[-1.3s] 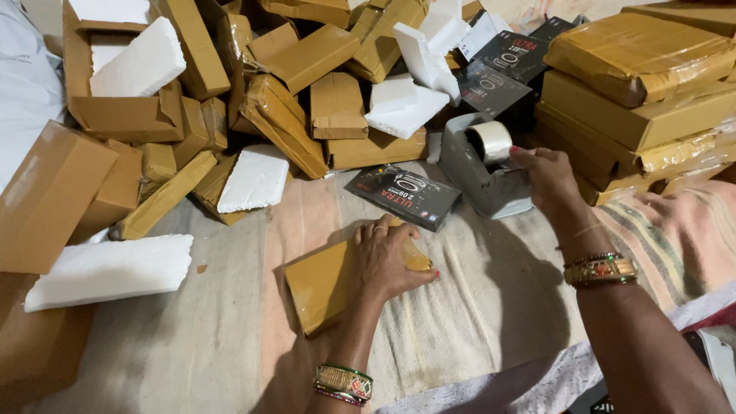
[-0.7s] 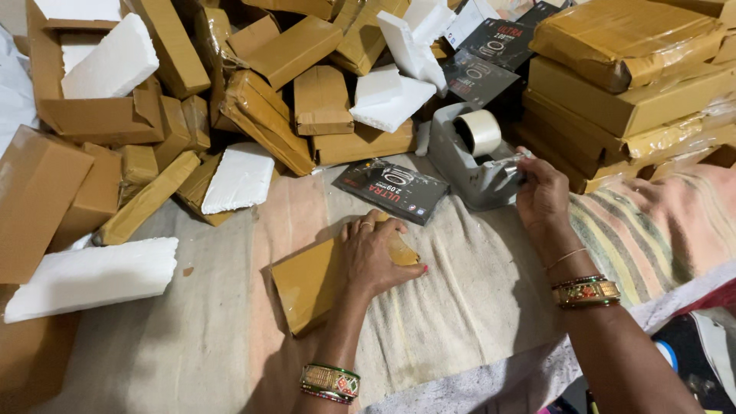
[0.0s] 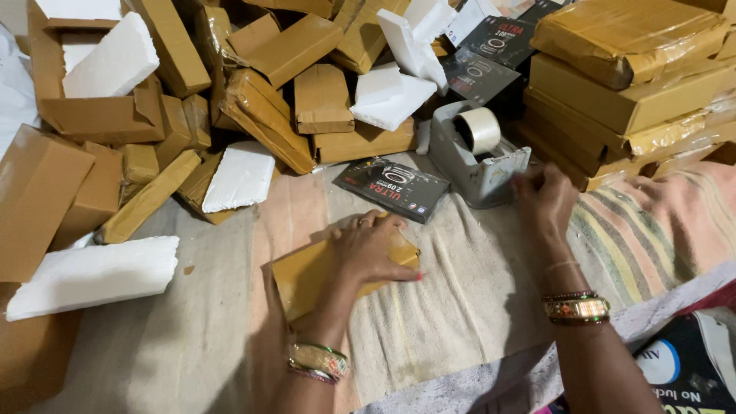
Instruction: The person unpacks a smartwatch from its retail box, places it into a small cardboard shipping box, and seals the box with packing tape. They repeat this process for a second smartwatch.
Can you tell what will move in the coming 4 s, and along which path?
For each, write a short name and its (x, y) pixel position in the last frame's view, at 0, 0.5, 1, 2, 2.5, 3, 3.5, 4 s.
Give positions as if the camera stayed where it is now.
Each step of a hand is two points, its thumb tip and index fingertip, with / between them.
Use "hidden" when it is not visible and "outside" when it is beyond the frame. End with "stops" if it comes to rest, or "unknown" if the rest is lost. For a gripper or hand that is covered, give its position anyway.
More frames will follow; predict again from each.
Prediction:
small brown cardboard shipping box: (339, 267) (351, 248) (336, 308) (328, 315) (331, 317) (324, 312) (320, 234) (329, 214)
strip of clear tape: (519, 176) (477, 162) (348, 199) (336, 234) (336, 241) (333, 242) hidden hidden
left hand: (414, 282)/(401, 227) (402, 229)/(370, 168) (371, 273)/(328, 234) (363, 276)/(314, 220) (368, 276)/(323, 227) (329, 380)/(281, 329) (321, 249)/(294, 209) (326, 187)/(311, 156)
right hand: (523, 183)/(523, 181) (475, 175)/(474, 173) (348, 211)/(355, 206) (340, 236)/(339, 224) (340, 245)/(337, 241) (342, 240)/(341, 238) (365, 204)/(343, 200) (339, 195)/(325, 151)

